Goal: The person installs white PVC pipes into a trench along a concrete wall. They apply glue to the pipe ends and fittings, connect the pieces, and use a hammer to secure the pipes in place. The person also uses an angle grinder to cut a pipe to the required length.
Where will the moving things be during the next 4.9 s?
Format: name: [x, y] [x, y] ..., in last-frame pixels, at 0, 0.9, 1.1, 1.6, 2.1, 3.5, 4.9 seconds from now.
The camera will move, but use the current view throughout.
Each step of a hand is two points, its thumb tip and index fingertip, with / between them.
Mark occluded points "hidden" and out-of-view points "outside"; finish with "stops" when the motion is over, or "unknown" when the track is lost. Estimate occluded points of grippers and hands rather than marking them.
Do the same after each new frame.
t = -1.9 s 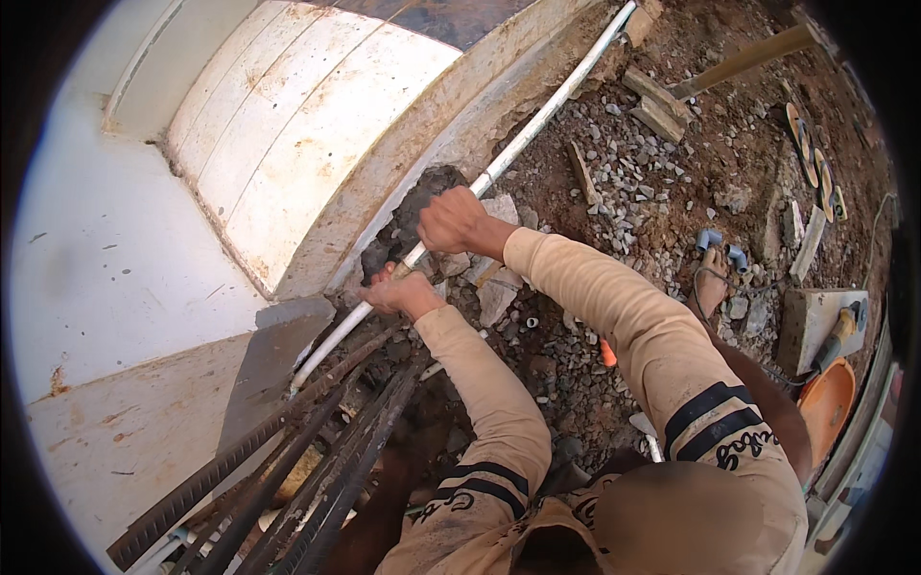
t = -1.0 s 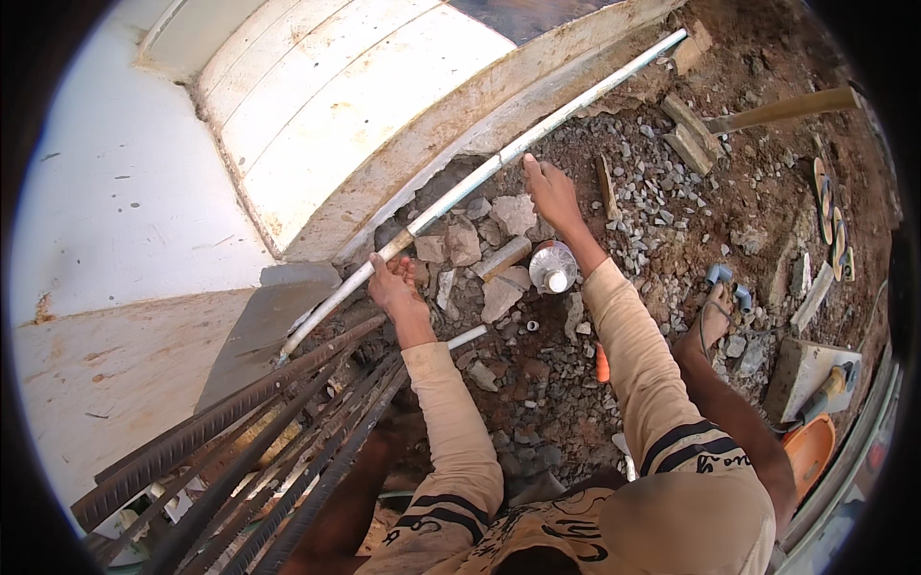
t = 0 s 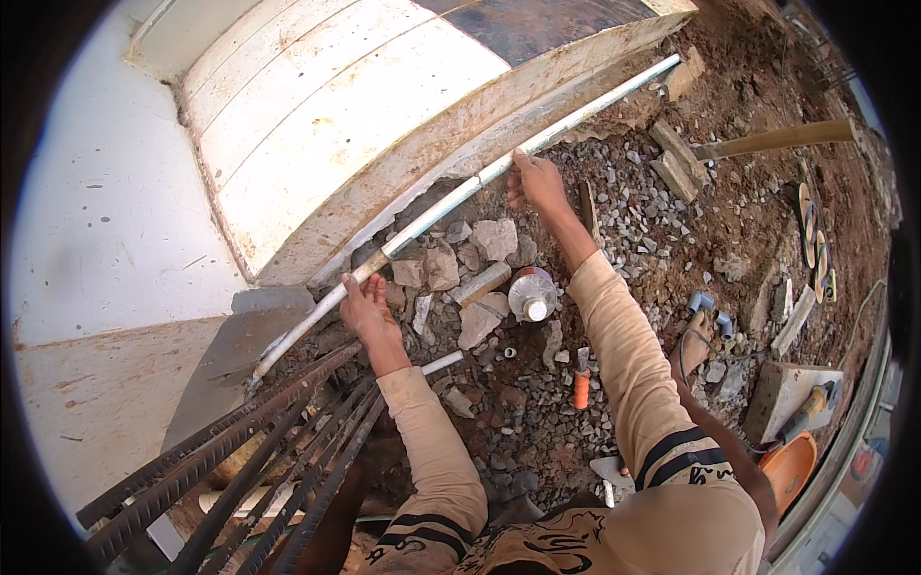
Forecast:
left hand: [338, 273]/[359, 275] [342, 269]/[354, 270] [399, 267]/[404, 268] [435, 183]/[458, 188] [439, 185]/[456, 190] [433, 185]/[440, 191] [444, 181]/[461, 181]
right hand: [517, 146]/[511, 171] [578, 90]/[594, 106] [580, 90]/[595, 105] [579, 94]/[599, 100] [582, 139]/[591, 126] [550, 267]/[551, 259] [480, 177]/[491, 186]

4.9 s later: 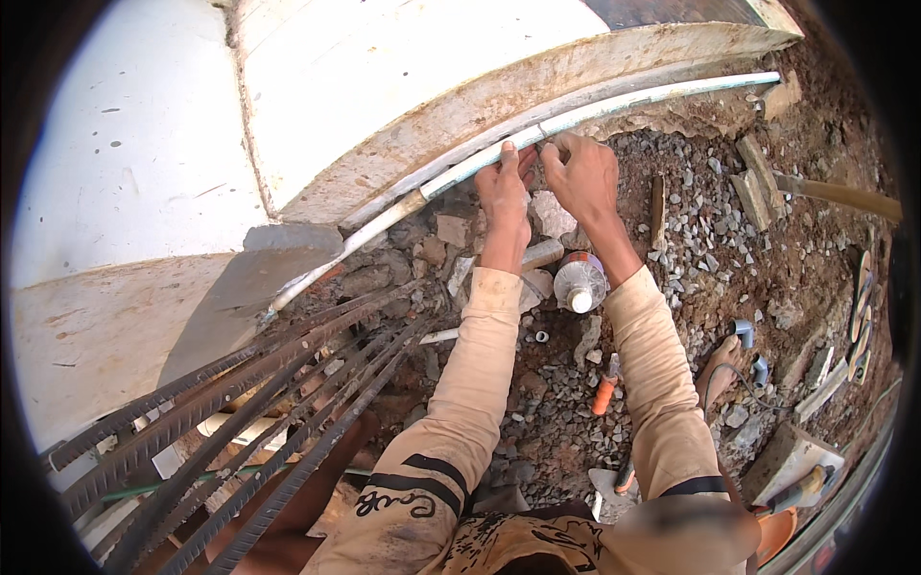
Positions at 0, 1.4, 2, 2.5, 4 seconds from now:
long white PVC pipe: [538, 132] [522, 131] [528, 126] [544, 128] [530, 150]
left hand: [508, 139]/[527, 143] [501, 140]/[514, 145] [496, 136]/[512, 141] [508, 139]/[513, 143] [510, 160]/[504, 151]
right hand: [549, 143]/[558, 156] [538, 155]/[546, 152] [538, 144]/[546, 138] [558, 103]/[567, 101] [607, 218]/[608, 217]

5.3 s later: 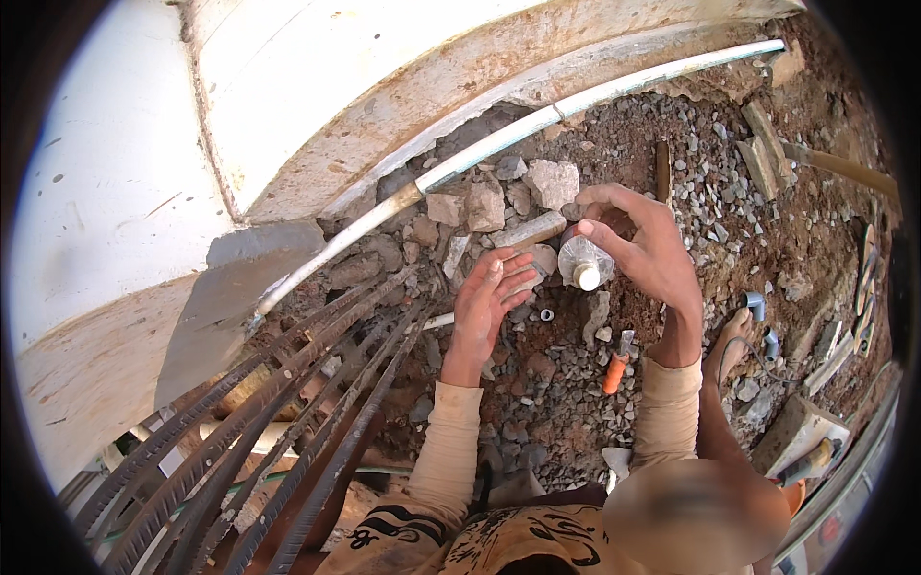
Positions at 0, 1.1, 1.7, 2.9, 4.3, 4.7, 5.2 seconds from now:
metal glue can with orange label: [586, 257] [478, 398] [421, 374] [277, 457] [282, 444] [287, 455] [297, 454]
white glue cap with applicator brush: [587, 276] [480, 429] [409, 450] [330, 398] [272, 360] [293, 549] [289, 522]
left hand: [499, 262]/[511, 252] [436, 388]/[487, 366] [375, 386]/[401, 357] [261, 480]/[257, 442] [258, 473]/[259, 435] [254, 478]/[253, 428] [263, 476]/[265, 421]
right hand: [587, 222]/[586, 204] [493, 443]/[442, 397] [413, 455]/[409, 427] [340, 388]/[343, 385] [272, 360]/[290, 342] [306, 551]/[283, 536] [306, 518]/[279, 501]

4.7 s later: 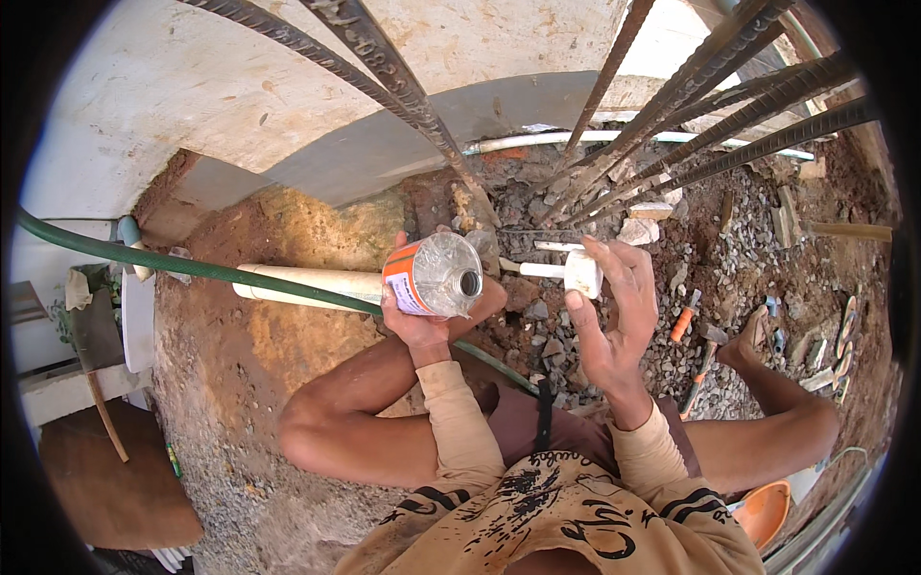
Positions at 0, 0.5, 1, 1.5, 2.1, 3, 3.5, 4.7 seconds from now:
metal glue can with orange label: [432, 277] [453, 275] [443, 262] [427, 259] [427, 262] [414, 268] [428, 265] [557, 261]
white glue cap with applicator brush: [574, 272] [502, 288] [549, 267] [505, 170] [505, 172] [501, 191] [517, 205] [611, 306]
left hand: [380, 284]/[399, 239] [408, 278]/[433, 231] [390, 279]/[413, 247] [381, 277]/[403, 247] [381, 280]/[401, 248] [372, 288]/[394, 252] [379, 286]/[398, 253] [534, 245]/[552, 234]
right hand: [570, 291]/[588, 240] [499, 308]/[494, 266] [562, 261]/[554, 251] [502, 168]/[512, 173] [503, 170]/[516, 178] [494, 187]/[511, 194] [511, 212]/[529, 208] [608, 309]/[624, 286]

